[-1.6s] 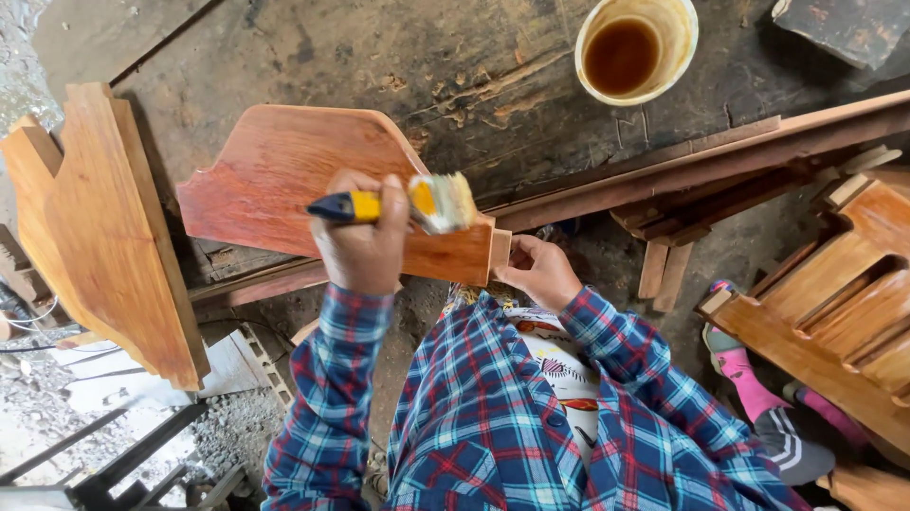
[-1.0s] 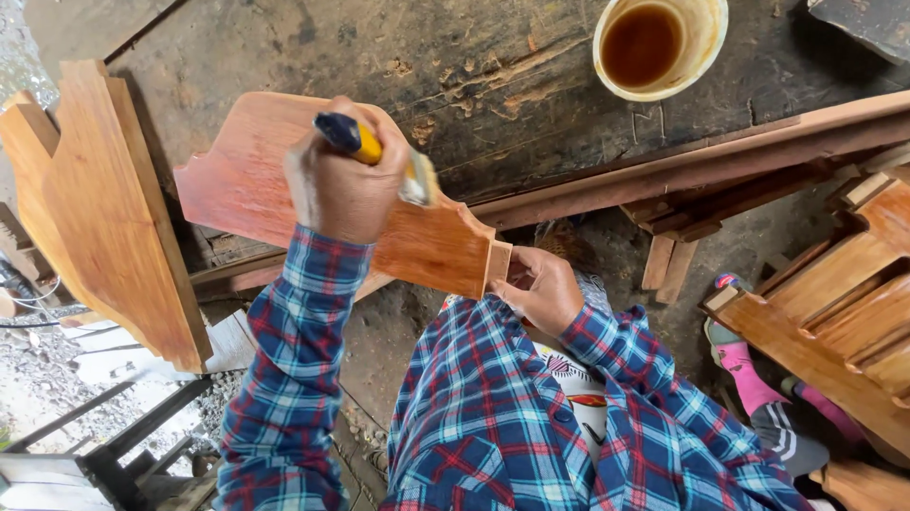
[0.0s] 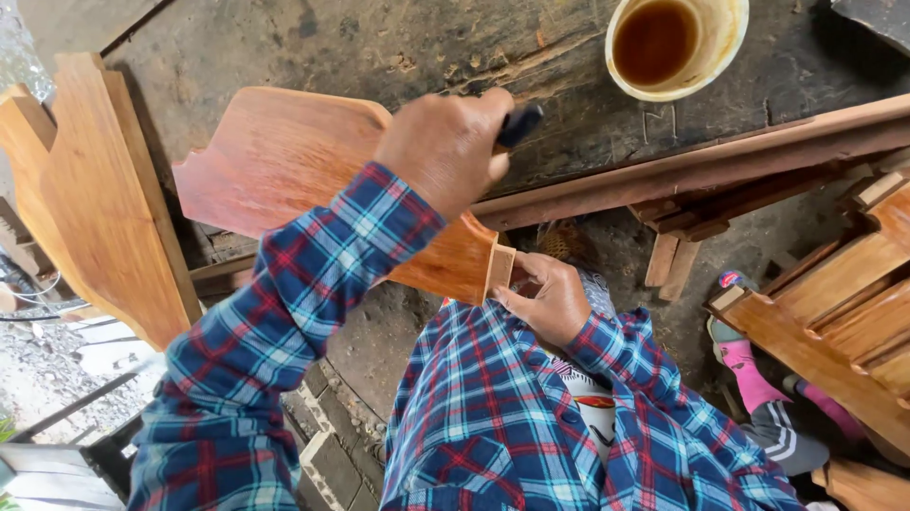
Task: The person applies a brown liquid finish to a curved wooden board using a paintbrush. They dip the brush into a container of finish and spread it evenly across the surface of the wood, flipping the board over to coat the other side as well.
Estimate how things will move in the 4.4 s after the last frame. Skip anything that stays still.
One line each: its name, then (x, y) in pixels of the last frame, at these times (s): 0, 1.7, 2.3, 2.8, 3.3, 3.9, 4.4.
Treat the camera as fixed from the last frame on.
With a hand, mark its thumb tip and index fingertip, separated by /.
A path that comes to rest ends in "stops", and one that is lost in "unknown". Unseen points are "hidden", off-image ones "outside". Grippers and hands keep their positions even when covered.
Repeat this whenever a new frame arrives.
curved reddish wooden board: (324, 177) (371, 224) (321, 177) (376, 222) (347, 201) (342, 163) (321, 153)
paintbrush with yellow and black handle: (498, 135) (453, 111) (509, 150) (424, 106) (292, 148) (181, 159) (339, 137)
left hand: (497, 148)/(485, 128) (462, 106)/(466, 100) (501, 154)/(499, 151) (444, 80)/(422, 108) (304, 122)/(292, 145) (173, 145)/(179, 156) (351, 135)/(344, 117)
right hand: (494, 290)/(497, 252) (493, 297)/(493, 260) (494, 295)/(494, 257) (493, 291)/(492, 252) (500, 279)/(503, 233) (511, 235)/(515, 209) (516, 228)/(526, 206)

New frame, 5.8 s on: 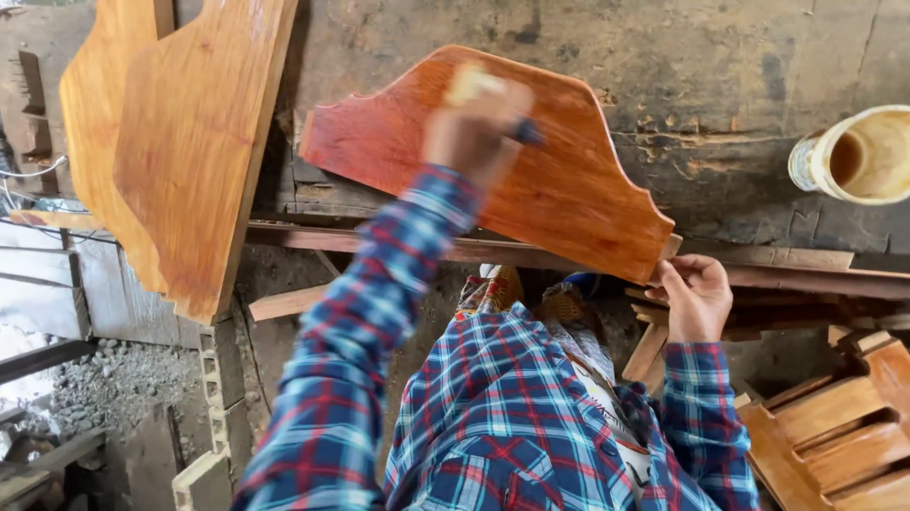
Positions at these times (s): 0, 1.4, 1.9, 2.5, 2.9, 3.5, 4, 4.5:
curved reddish wooden board: (512, 173) (503, 155) (513, 156) (516, 150) (518, 147) (521, 150) (517, 146) (501, 157)
paintbrush with yellow and black handle: (491, 106) (362, 93) (444, 139) (397, 185) (388, 195) (410, 107) (323, 154) (289, 175)
left hand: (495, 119)/(464, 105) (363, 73)/(363, 88) (440, 128)/(433, 131) (413, 194)/(405, 187) (376, 178)/(374, 179) (403, 90)/(403, 84) (326, 141)/(323, 148) (278, 162)/(281, 183)
right hand: (663, 259)/(679, 261) (669, 263)/(686, 261) (670, 261)/(685, 260) (670, 255)/(689, 259) (677, 252)/(691, 256) (674, 258)/(690, 261) (706, 240)/(691, 238) (690, 231)/(674, 239)

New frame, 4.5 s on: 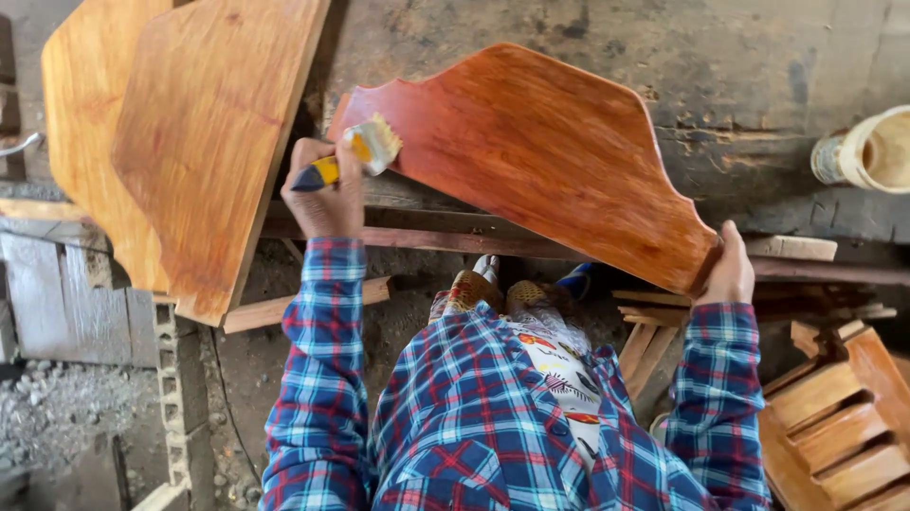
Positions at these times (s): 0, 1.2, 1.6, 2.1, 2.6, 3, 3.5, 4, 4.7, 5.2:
curved reddish wooden board: (533, 153) (533, 142) (576, 204) (547, 145) (545, 194) (532, 183) (528, 166) (531, 165) (529, 157) (525, 158)
paintbrush with yellow and black handle: (348, 158) (827, 154) outside (899, 129) (723, 93) (681, 60) (351, 8) (370, 37) (397, 88) (412, 104)
left hand: (339, 143)/(339, 166) (854, 156)/(816, 152) outside (883, 141)/(899, 132) (760, 65)/(737, 79) (703, 7)/(680, 32) outside outside/(354, 9) (396, 50)/(388, 82) (409, 63)/(403, 98)
right hand: (726, 223)/(707, 231) (766, 231)/(723, 250) (777, 226)/(736, 244) (797, 232)/(742, 245) (783, 231)/(736, 243) (774, 233)/(738, 250) (776, 224)/(727, 241) (774, 200)/(734, 222) (761, 179)/(727, 206) (743, 167)/(733, 203)

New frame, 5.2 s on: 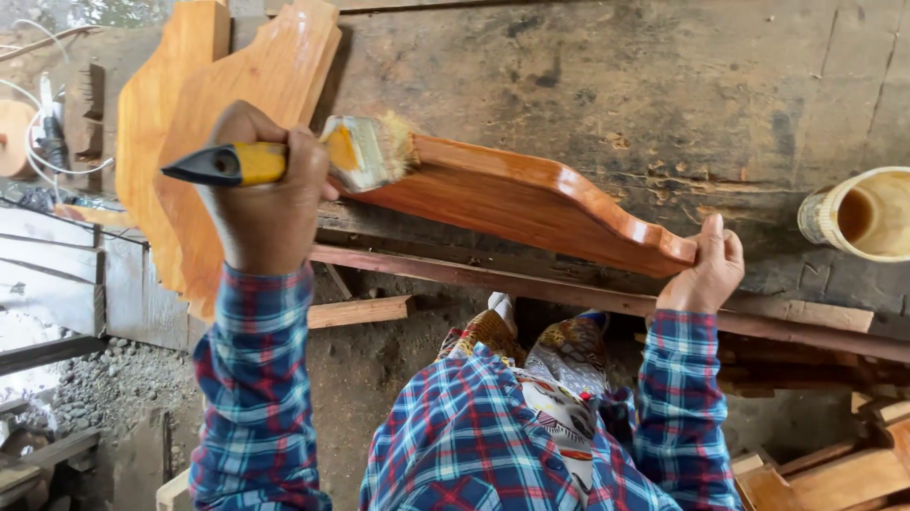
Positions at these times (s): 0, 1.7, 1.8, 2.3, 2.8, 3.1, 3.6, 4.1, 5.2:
curved reddish wooden board: (498, 196) (552, 210) (484, 178) (546, 203) (564, 203) (563, 200) (567, 200) (567, 214) (562, 201)
paintbrush with yellow and black handle: (301, 159) (411, 196) (537, 246) (239, 180) (237, 183) (230, 164) (234, 169) (231, 168) (232, 176)
left hand: (301, 125)/(289, 155) (439, 188)/(415, 187) (544, 223)/(527, 196) (240, 160)/(232, 179) (243, 166)/(232, 190) (226, 145)/(231, 160) (227, 156)/(237, 166) (227, 145)/(220, 163) (227, 158)/(234, 174)
right hand: (717, 219)/(707, 256) (714, 226)/(730, 261) (716, 228)/(730, 260) (723, 232)/(739, 262) (733, 232)/(745, 259) (722, 226)/(733, 244) (734, 237)/(748, 267) (726, 241)/(735, 270) (729, 241)/(739, 268)

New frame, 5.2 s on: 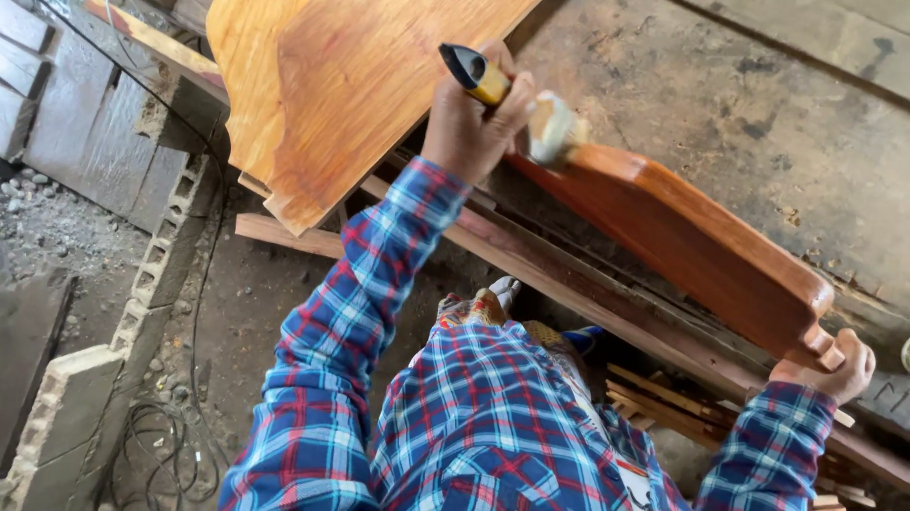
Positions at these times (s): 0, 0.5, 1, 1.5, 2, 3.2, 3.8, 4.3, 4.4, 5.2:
curved reddish wooden board: (675, 241) (666, 243) (665, 239) (659, 242) (664, 242) (658, 239) (655, 243) (658, 241) (658, 240) (642, 238)
paintbrush with yellow and black handle: (515, 102) (484, 95) (487, 79) (525, 109) (465, 88) (466, 95) (474, 109) (490, 107) (484, 101) (439, 138)
left hand: (527, 81)/(518, 102) (501, 77)/(491, 97) (497, 55)/(482, 74) (544, 72)/(516, 95) (472, 65)/(458, 81) (473, 66)/(463, 86) (478, 76)/(472, 95) (496, 77)/(475, 100) (481, 62)/(464, 79) (481, 93)/(469, 125)

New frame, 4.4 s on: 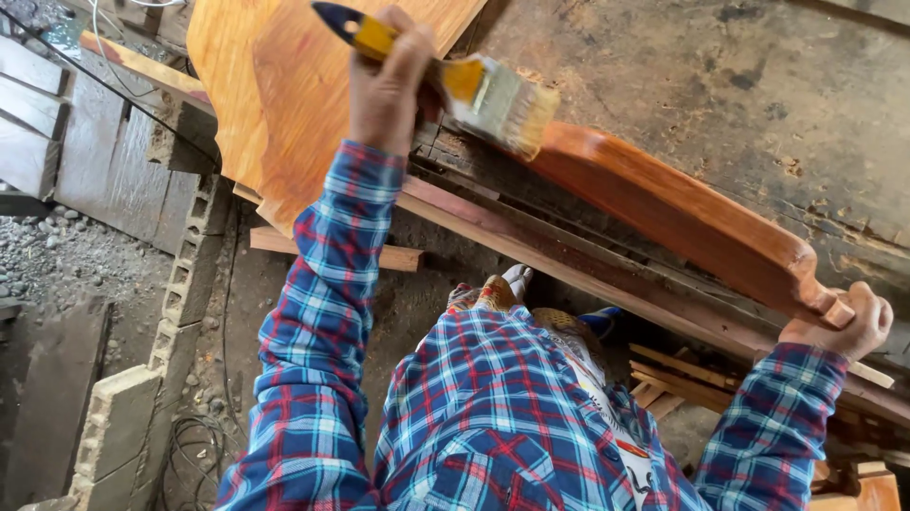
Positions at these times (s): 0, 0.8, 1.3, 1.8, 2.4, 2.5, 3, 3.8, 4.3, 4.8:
curved reddish wooden board: (658, 206) (635, 204) (631, 211) (620, 243) (623, 251) (632, 242) (637, 210) (645, 196) (655, 194) (655, 194)
paintbrush with yellow and black handle: (441, 77) (417, 124) (422, 124) (414, 140) (420, 158) (425, 152) (444, 138) (456, 126) (426, 106) (563, 198)
left hand: (432, 37)/(418, 57) (453, 73)/(446, 108) (455, 91)/(446, 109) (448, 102)/(443, 120) (446, 123)/(438, 148) (452, 116)/(444, 145) (471, 99)/(465, 116) (484, 88)/(477, 112) (454, 48)/(455, 91) (551, 143)/(563, 182)
right hand: (849, 291)/(854, 317) (844, 298)/(853, 330) (843, 298)/(841, 324) (820, 310)/(818, 339) (869, 302)/(859, 314) (881, 290)/(870, 316) (882, 260)/(860, 289) (890, 253)/(856, 287) outside/(881, 301) outside

